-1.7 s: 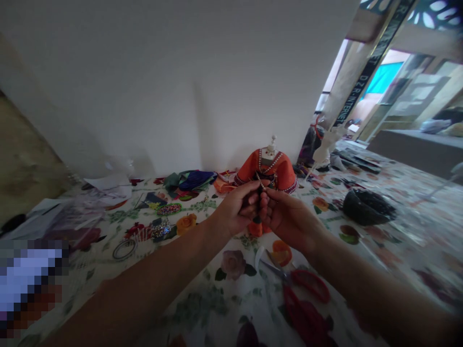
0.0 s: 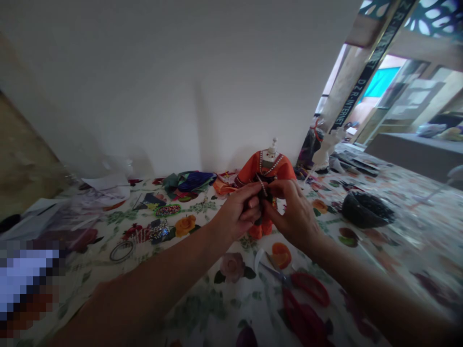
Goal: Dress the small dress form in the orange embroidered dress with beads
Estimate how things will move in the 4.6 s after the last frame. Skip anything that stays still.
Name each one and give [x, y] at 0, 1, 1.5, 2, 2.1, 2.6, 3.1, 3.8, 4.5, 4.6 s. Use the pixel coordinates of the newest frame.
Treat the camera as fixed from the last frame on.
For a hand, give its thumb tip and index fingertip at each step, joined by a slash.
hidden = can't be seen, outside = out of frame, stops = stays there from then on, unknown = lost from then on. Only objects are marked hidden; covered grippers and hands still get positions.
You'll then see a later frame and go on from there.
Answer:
small dress form in orange embroidered dress: [263, 189] [263, 189] [263, 189] [263, 192] [264, 191] [267, 191] [270, 187] [273, 185] stops
thin strand of beads: [263, 185] [264, 182] [265, 181] [268, 179] [269, 179] [272, 180] [276, 176] stops
left hand: [260, 184]/[257, 197] [261, 187]/[262, 196] [249, 177]/[242, 168] [267, 185]/[262, 160] [268, 185]/[264, 160] [270, 184]/[269, 163] [275, 182]/[275, 166] [282, 180]/[279, 168] [275, 177]/[273, 169] [275, 177]/[273, 169]
right hand: [267, 200]/[268, 190] [272, 192]/[269, 191] [272, 184]/[275, 189] [279, 182]/[282, 186] [280, 182]/[282, 186] [282, 180]/[284, 185] [283, 177]/[285, 182] [284, 175]/[283, 178] [278, 192]/[272, 179] [277, 190]/[271, 178]

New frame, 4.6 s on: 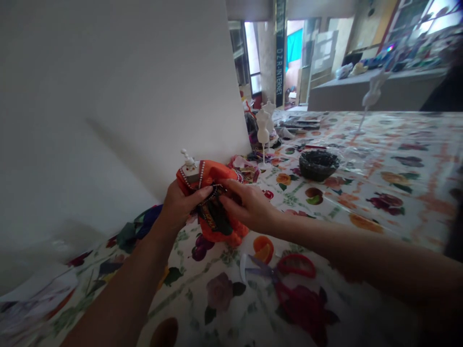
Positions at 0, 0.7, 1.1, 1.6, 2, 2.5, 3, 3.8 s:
thin strand of beads: [214, 186] [213, 186] [214, 187] [214, 186] [210, 189] [208, 192] [211, 199] [207, 198]
left hand: [214, 188]/[212, 178] [214, 186]/[211, 179] [215, 187]/[212, 178] [215, 187]/[213, 179] [205, 185]/[205, 177] [204, 193]/[201, 177] [199, 216]/[200, 208] [197, 206]/[198, 208]
right hand: [222, 199]/[214, 189] [221, 211]/[213, 185] [220, 201]/[211, 185] [223, 203]/[212, 184] [227, 205]/[216, 184] [223, 207]/[212, 186] [231, 191]/[223, 166] [216, 200]/[203, 157]

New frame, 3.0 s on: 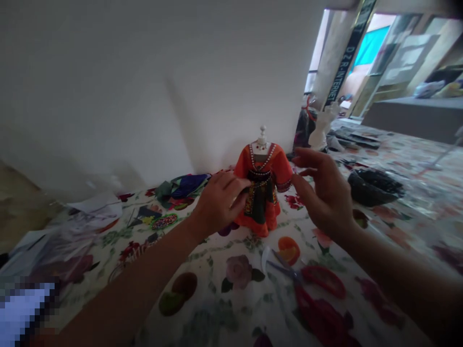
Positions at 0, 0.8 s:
right hand: [293, 178]/[294, 151] [264, 184]/[265, 137]

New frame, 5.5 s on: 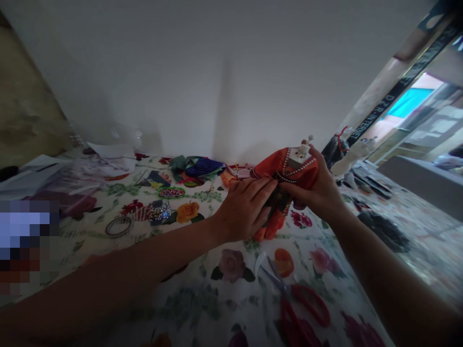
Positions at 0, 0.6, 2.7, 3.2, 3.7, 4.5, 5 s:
small dress form in orange embroidered dress: [281, 190] [280, 190] [273, 192] [274, 193] [277, 195] [269, 180] [271, 171]
left hand: [269, 209]/[278, 183] [268, 191]/[272, 174] [259, 176]/[264, 170] [256, 173]/[261, 170] [257, 172]/[267, 164] [209, 202]/[217, 199] [245, 161]/[249, 148]

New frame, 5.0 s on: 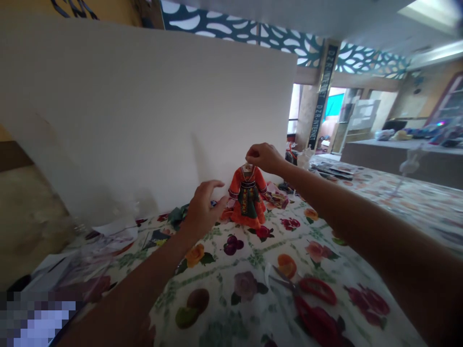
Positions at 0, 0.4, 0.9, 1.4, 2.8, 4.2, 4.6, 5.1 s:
small dress form in orange embroidered dress: [248, 196] [251, 210] [254, 212] stops
left hand: [225, 198]/[225, 188] [248, 189]/[246, 174] [254, 189]/[252, 180] [246, 192]/[251, 190] [249, 192]/[251, 193] [238, 186]/[239, 185] stops
right hand: [249, 159]/[247, 160] [252, 167]/[251, 169] [254, 171]/[253, 173] [255, 170]/[254, 171] [256, 170]/[254, 172] [252, 170]/[252, 172] [266, 182]/[266, 183] [267, 183]/[266, 184]

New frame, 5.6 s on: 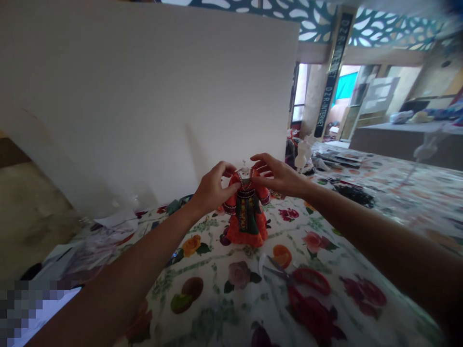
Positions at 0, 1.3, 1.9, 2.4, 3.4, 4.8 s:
left hand: [238, 184]/[237, 173] [237, 189]/[239, 188] [240, 189]/[239, 190] [238, 190]/[239, 190] [229, 186]/[232, 183] [238, 179]/[240, 169]
right hand: [252, 179]/[250, 163] [245, 184]/[244, 170] [246, 184]/[244, 169] [245, 184]/[244, 171] [239, 189]/[239, 164] [255, 187]/[244, 166]

